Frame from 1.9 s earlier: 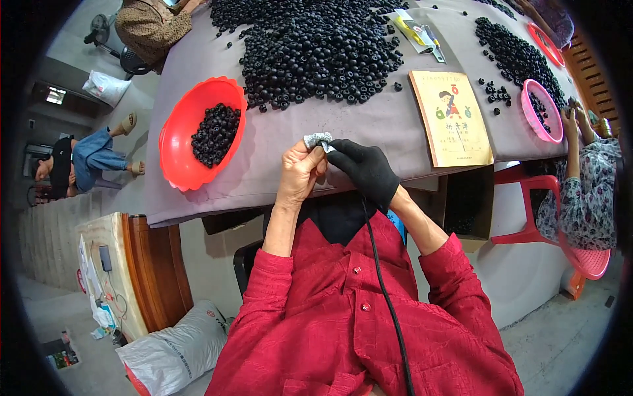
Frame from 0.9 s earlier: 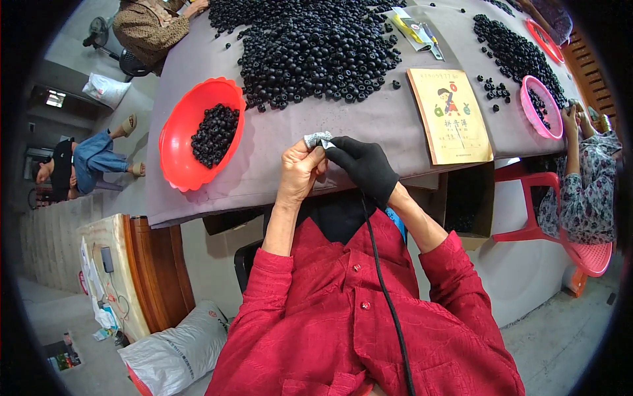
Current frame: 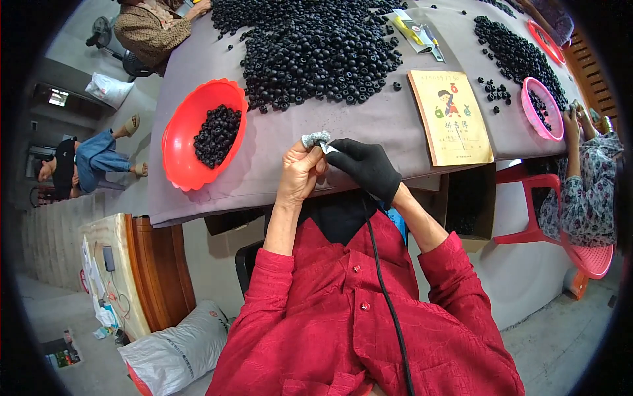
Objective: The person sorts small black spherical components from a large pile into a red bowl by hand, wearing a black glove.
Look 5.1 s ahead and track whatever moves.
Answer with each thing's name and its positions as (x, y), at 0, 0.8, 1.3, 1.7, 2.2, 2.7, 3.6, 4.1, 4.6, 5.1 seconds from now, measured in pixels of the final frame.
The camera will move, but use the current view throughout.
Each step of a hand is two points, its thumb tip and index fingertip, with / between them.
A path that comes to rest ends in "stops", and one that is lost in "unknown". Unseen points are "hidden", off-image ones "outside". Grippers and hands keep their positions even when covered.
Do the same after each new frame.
small white-wrapped trimming blade: (328, 148) (330, 145) (338, 141) (338, 138) (338, 141) (337, 141) (339, 136) (336, 143) (334, 147) (332, 147)
left hand: (318, 146)/(324, 136) (322, 145)/(328, 136) (277, 141)/(278, 133) (237, 123)/(225, 123) (293, 107)/(282, 98) (292, 113)/(285, 108) (321, 138)/(324, 127) (323, 140)/(328, 135) stops
right hand: (334, 157)/(331, 149) (335, 152)/(330, 146) (341, 148)/(339, 143) (342, 147)/(340, 141) (342, 149)/(340, 143) (341, 150)/(339, 144) (342, 143)/(338, 139) (338, 151)/(335, 142) (336, 158)/(332, 146) (335, 156)/(330, 144)

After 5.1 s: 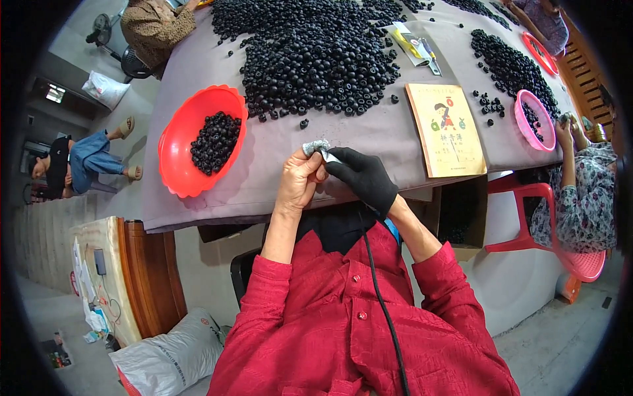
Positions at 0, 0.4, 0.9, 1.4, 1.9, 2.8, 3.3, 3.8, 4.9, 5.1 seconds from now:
small white-wrapped trimming blade: (330, 157) (329, 156) (329, 155) (327, 155) (328, 154) (328, 158) (327, 158) (340, 146) (349, 147) (351, 149)
right hand: (333, 166)/(329, 154) (334, 164)/(327, 153) (333, 163)/(327, 153) (332, 162)/(326, 154) (333, 160)/(327, 153) (334, 164)/(328, 159) (332, 163)/(328, 158) (341, 155)/(336, 153) (340, 152)/(341, 145) (340, 153)/(343, 145)

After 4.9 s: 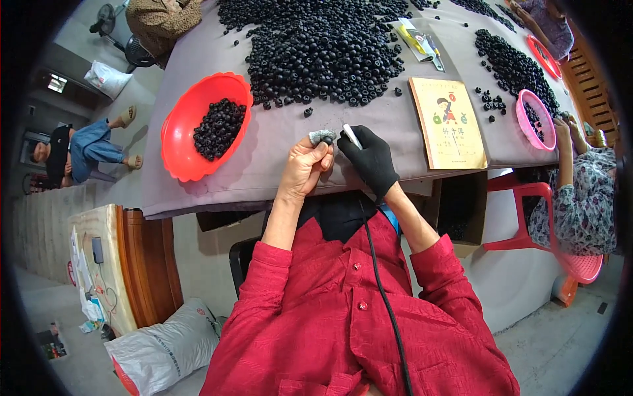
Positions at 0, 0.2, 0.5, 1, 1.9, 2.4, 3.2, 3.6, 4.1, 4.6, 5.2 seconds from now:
small white-wrapped trimming blade: (352, 137) (353, 138) (343, 138) (331, 146) (330, 146) (330, 147) (330, 146) (329, 145) (338, 144) (334, 145) (340, 140)
small black bead: (308, 112) (308, 112) (308, 112) (308, 112) (308, 112) (308, 112) (308, 112) (308, 112) (308, 112) (308, 112) (312, 125)
left hand: (324, 143)/(330, 137) (324, 143)/(329, 137) (323, 142)/(330, 138) (319, 142)/(325, 136) (320, 141)/(325, 136) (319, 142)/(326, 136) (320, 143)/(326, 137) (319, 141)/(325, 134) (250, 130)/(249, 122) (304, 120)/(296, 119) (309, 123)/(317, 120)
right hand: (342, 141)/(344, 135) (343, 141)/(346, 135) (341, 145)/(342, 138) (335, 157)/(332, 143) (334, 156)/(332, 144) (335, 157)/(333, 144) (335, 157)/(332, 144) (334, 156)/(330, 143) (341, 152)/(339, 144) (338, 154)/(336, 145) (341, 149)/(338, 141)

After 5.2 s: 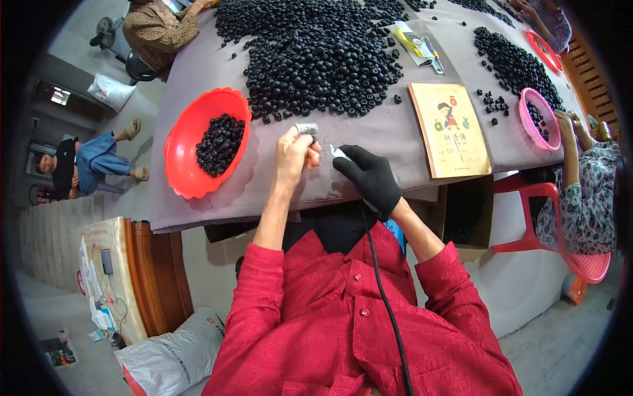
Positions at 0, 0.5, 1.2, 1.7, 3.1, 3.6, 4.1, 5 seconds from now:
small white-wrapped trimming blade: (339, 153) (349, 151) (351, 149) (343, 152) (329, 160) (327, 160) (330, 160) (328, 166)
small black bead: (312, 139) (333, 158) (325, 156) (319, 154) (321, 154) (320, 156) stops
left hand: (309, 136)/(317, 133) (330, 157)/(335, 154) (344, 170)/(346, 163) (316, 156)/(321, 152) (317, 155)/(326, 152) (318, 157)/(326, 156) (321, 158)/(328, 156) (315, 159)/(324, 156)

